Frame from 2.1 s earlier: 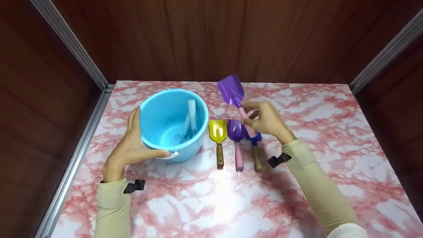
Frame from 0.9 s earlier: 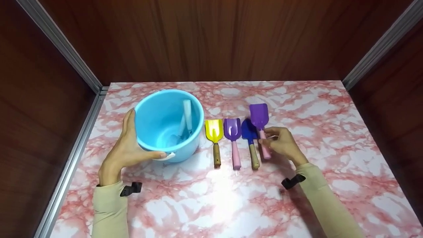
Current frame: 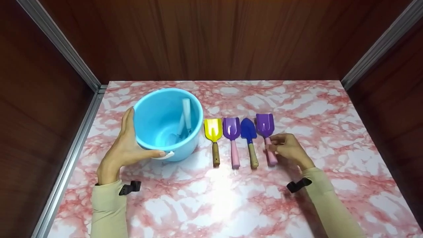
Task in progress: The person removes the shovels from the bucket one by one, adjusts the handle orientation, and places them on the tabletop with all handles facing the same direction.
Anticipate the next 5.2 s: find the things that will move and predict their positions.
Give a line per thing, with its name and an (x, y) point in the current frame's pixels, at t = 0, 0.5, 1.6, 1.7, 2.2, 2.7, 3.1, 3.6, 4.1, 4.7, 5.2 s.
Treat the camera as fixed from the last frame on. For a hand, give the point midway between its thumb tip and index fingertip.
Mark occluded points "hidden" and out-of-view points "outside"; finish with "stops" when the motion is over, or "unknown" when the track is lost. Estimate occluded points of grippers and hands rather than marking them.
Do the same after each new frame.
light blue rounded shovel: (188, 120) (188, 120) (188, 120) (188, 120) (188, 120) (188, 120) (188, 120) (185, 132) (186, 124) (189, 119) (191, 110)
right hand: (271, 141) (271, 142) (271, 143) (271, 143) (261, 117) (206, 107) (184, 118) (185, 119) (187, 125) (187, 126) (186, 114)

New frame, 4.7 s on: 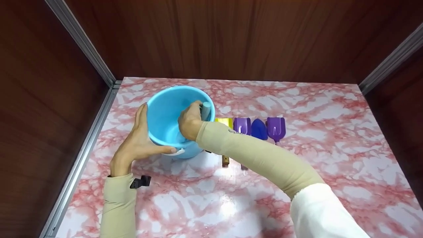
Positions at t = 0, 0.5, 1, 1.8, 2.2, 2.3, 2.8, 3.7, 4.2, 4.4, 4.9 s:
light blue rounded shovel: (203, 116) (205, 107) (211, 104) (235, 104) (253, 107) (256, 110) (273, 123) (289, 134) (298, 137) (300, 139) (300, 142)
right hand: (198, 124) (198, 112) (216, 100) (246, 108) (258, 115) (260, 117) (276, 130) (289, 139) (297, 141) (300, 143) (300, 146)

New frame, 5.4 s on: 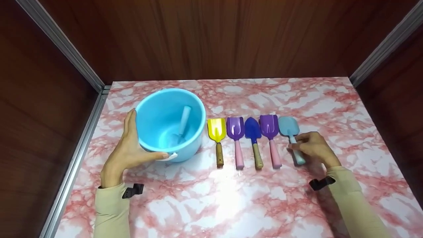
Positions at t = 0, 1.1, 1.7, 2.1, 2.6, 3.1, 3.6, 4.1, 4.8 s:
light blue rounded shovel: (292, 139) (283, 139) stops
right hand: (294, 141) (293, 131) (256, 105) (221, 96) (185, 111) (180, 125) (182, 129) (188, 130) (185, 120)

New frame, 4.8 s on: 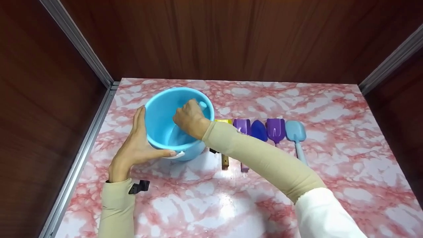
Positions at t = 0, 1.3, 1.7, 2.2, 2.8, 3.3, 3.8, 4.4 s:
light blue pointed trowel: (186, 123) (207, 103) (219, 102) (249, 103) (279, 116) (293, 127) (305, 136) hidden
right hand: (192, 120) (218, 105) (228, 108) (255, 111) (282, 122) (296, 132) (309, 139) unknown

